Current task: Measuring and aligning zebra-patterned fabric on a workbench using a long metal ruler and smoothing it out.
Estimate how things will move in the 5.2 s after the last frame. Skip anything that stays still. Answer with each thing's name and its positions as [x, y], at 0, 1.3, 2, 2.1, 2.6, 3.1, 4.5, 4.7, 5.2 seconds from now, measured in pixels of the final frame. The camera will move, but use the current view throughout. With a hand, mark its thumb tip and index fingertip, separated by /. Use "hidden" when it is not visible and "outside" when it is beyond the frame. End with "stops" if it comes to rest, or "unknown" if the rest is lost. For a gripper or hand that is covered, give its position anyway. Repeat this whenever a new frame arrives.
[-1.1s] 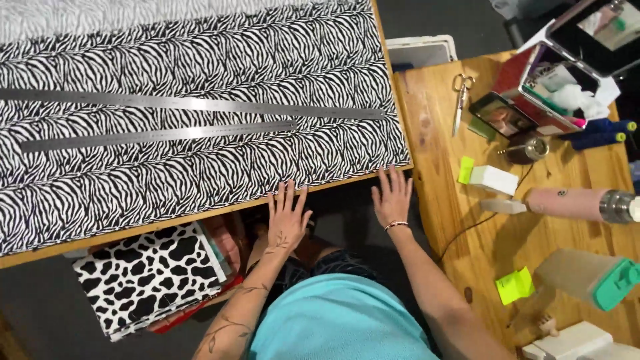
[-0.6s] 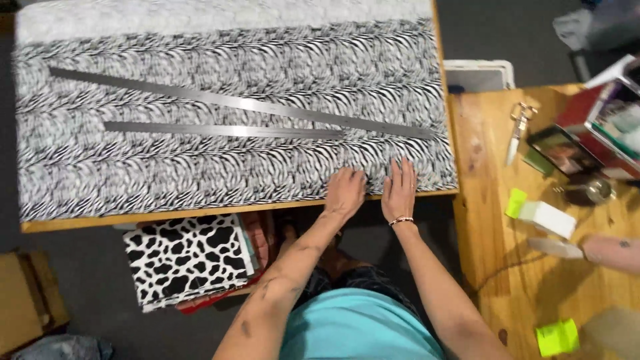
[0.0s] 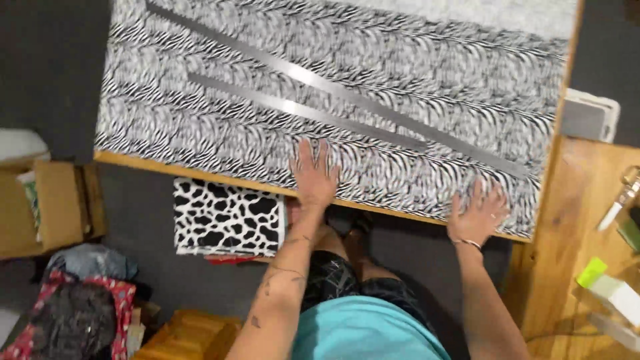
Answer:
zebra-patterned fabric: [335, 95] [308, 82] [318, 84] [320, 77] [357, 84] [382, 76] [370, 89] [351, 87] [321, 82]
left hand: [340, 166]/[324, 140] [116, 116]/[79, 127] [350, 165]/[351, 135] [377, 176]/[383, 147] [425, 187]/[443, 162] [503, 138]/[514, 104] [387, 179]/[397, 161] [384, 200]/[396, 178] [381, 223]/[399, 203]
right hand: [454, 197]/[479, 178] [469, 196]/[497, 187] [456, 191]/[483, 178] [429, 178]/[449, 161] [466, 187]/[494, 171] [500, 199]/[531, 188] [504, 198]/[532, 190] [475, 170]/[492, 157] [435, 147]/[444, 133]

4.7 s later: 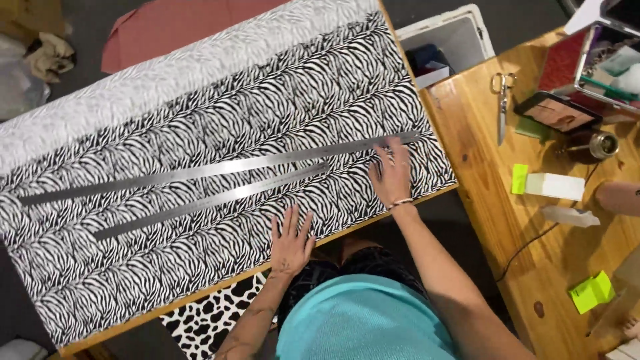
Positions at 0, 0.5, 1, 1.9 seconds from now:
zebra-patterned fabric: [225, 165] [202, 171] [210, 174] [216, 170]
left hand: [316, 233]/[313, 210] [328, 251]/[331, 226] [324, 245]/[347, 226] [290, 229]/[302, 214]
right hand: [372, 160]/[375, 144] [333, 158]/[332, 143] [356, 202]/[364, 178] [405, 181]/[424, 160]

